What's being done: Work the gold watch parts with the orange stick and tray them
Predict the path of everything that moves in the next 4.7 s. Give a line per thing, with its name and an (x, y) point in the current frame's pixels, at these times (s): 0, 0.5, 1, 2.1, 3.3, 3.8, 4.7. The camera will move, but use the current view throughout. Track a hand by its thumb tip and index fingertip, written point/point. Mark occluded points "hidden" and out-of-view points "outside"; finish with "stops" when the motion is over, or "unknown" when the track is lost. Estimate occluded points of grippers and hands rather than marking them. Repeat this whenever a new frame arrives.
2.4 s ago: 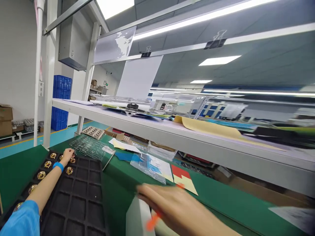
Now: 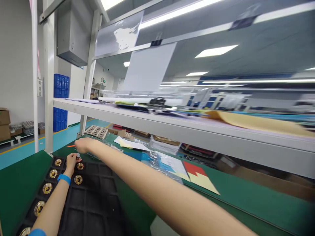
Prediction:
orange stick: (71, 146) outside hidden hidden hidden hidden hidden
gold watch case: (78, 157) (87, 155) hidden hidden hidden hidden hidden
left hand: (77, 151)/(79, 153) (88, 147)/(89, 150) unknown
right hand: (75, 150)/(77, 149) outside unknown

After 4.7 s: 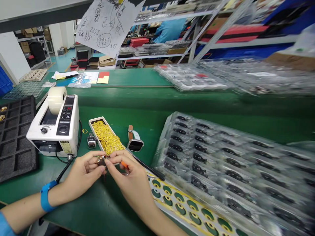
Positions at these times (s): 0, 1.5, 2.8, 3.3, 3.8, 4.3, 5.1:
orange stick: (125, 166) (128, 184) (121, 181) (128, 181) (122, 171) (119, 178) (129, 173)
gold watch case: (103, 162) (102, 167) (97, 167) (98, 172) (98, 168) (98, 166) (100, 161)
left hand: (109, 167)/(108, 156) (109, 166)/(106, 158) (102, 169)/(105, 162) (107, 169)/(101, 167) (104, 170)/(102, 167) (96, 169)/(102, 168) (51, 158)/(59, 160)
right hand: (108, 159)/(108, 167) (110, 165)/(106, 162) (105, 168)/(102, 166) (108, 166)/(106, 171) (106, 159)/(113, 176) (103, 164)/(107, 175) (106, 166)/(104, 171)

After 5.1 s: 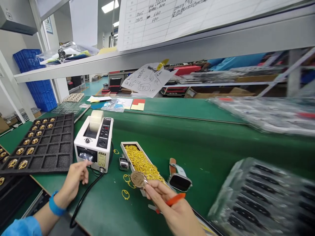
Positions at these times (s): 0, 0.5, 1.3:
orange stick: (172, 201) (165, 192) (159, 191)
gold watch case: (138, 179) (140, 181) (141, 186)
piece of clear tape: (87, 156) (115, 152) (139, 184)
left hand: (92, 161)/(94, 167) (111, 154)/(108, 161) (137, 184)/(129, 190)

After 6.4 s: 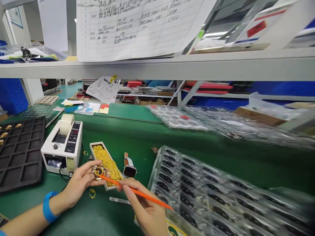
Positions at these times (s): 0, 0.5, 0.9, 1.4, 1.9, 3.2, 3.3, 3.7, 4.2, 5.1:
orange stick: (134, 191) (129, 194) (133, 207) (119, 209) (139, 191) (130, 182) (123, 180) (166, 176) (176, 180) (123, 184)
gold watch case: (99, 172) (98, 173) (98, 173) (102, 178) (96, 182) (92, 169) (92, 169) (92, 170) (95, 173) (101, 179)
left hand: (99, 173)/(102, 162) (97, 173)/(102, 162) (99, 174)/(102, 163) (104, 181)/(106, 166) (106, 185)/(102, 178) (95, 178)/(95, 163) (96, 178)/(95, 163) (97, 178)/(95, 163) (97, 178)/(98, 162) (103, 182)/(108, 169)
right hand: (125, 186)/(117, 186) (121, 192)/(111, 191) (120, 199)/(111, 193) (113, 201)/(104, 194) (135, 184)/(121, 177) (119, 174)/(122, 186) (118, 176)/(119, 182) (164, 176)/(157, 177) (164, 181)/(161, 185) (110, 177)/(106, 180)

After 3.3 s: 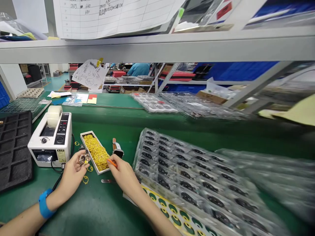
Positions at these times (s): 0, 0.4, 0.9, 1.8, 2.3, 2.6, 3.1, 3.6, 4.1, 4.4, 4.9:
orange stick: (113, 163) (148, 153) (155, 155) (113, 167) (113, 168) (112, 168) (103, 173) (110, 194) (110, 179) stops
gold watch case: (84, 159) (84, 159) (86, 161) (93, 166) (93, 168) (94, 169) (91, 168) (87, 166) (91, 171) (90, 172) (88, 173)
left hand: (88, 166)/(87, 152) (89, 165)/(86, 152) (89, 166)/(89, 151) (95, 169)/(99, 156) (95, 170)/(99, 156) (95, 172)/(101, 159) (96, 166)/(94, 163) (89, 166)/(89, 169) (98, 171)/(96, 164) (95, 172)/(98, 166) (92, 172)/(97, 166)
right hand: (108, 161)/(109, 166) (146, 154)/(141, 156) (147, 158)/(144, 162) (101, 163)/(98, 166) (96, 166)/(97, 172) (97, 166)/(98, 173) (96, 167)/(97, 165) (93, 183)/(91, 181) (97, 170)/(94, 168) (96, 173)/(92, 170) (96, 173)/(92, 170)

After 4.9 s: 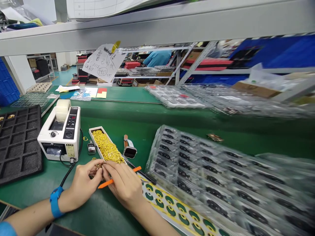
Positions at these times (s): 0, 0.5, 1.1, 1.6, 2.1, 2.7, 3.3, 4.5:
orange stick: (120, 178) (119, 177) (122, 181) (118, 185) (122, 168) (123, 177) (125, 164) (121, 165)
gold watch case: (97, 170) (97, 169) (97, 171) (97, 169) (99, 164) (107, 158) (105, 161) (104, 164)
piece of clear tape: hidden hidden hidden hidden hidden (54, 153) (76, 140) (100, 158)
left hand: (102, 169)/(107, 162) (104, 169)/(107, 162) (106, 169)/(99, 169) (104, 171)/(100, 170) (102, 162)/(101, 167) (76, 163)/(79, 163) (73, 140)/(73, 147) (95, 158)/(91, 164)
right hand: (106, 170)/(102, 167) (106, 168)/(102, 166) (106, 168)/(104, 173) (105, 172)/(105, 179) (107, 160)/(110, 174) (107, 164)/(111, 170) (112, 161)/(109, 168) (111, 162)/(111, 170)

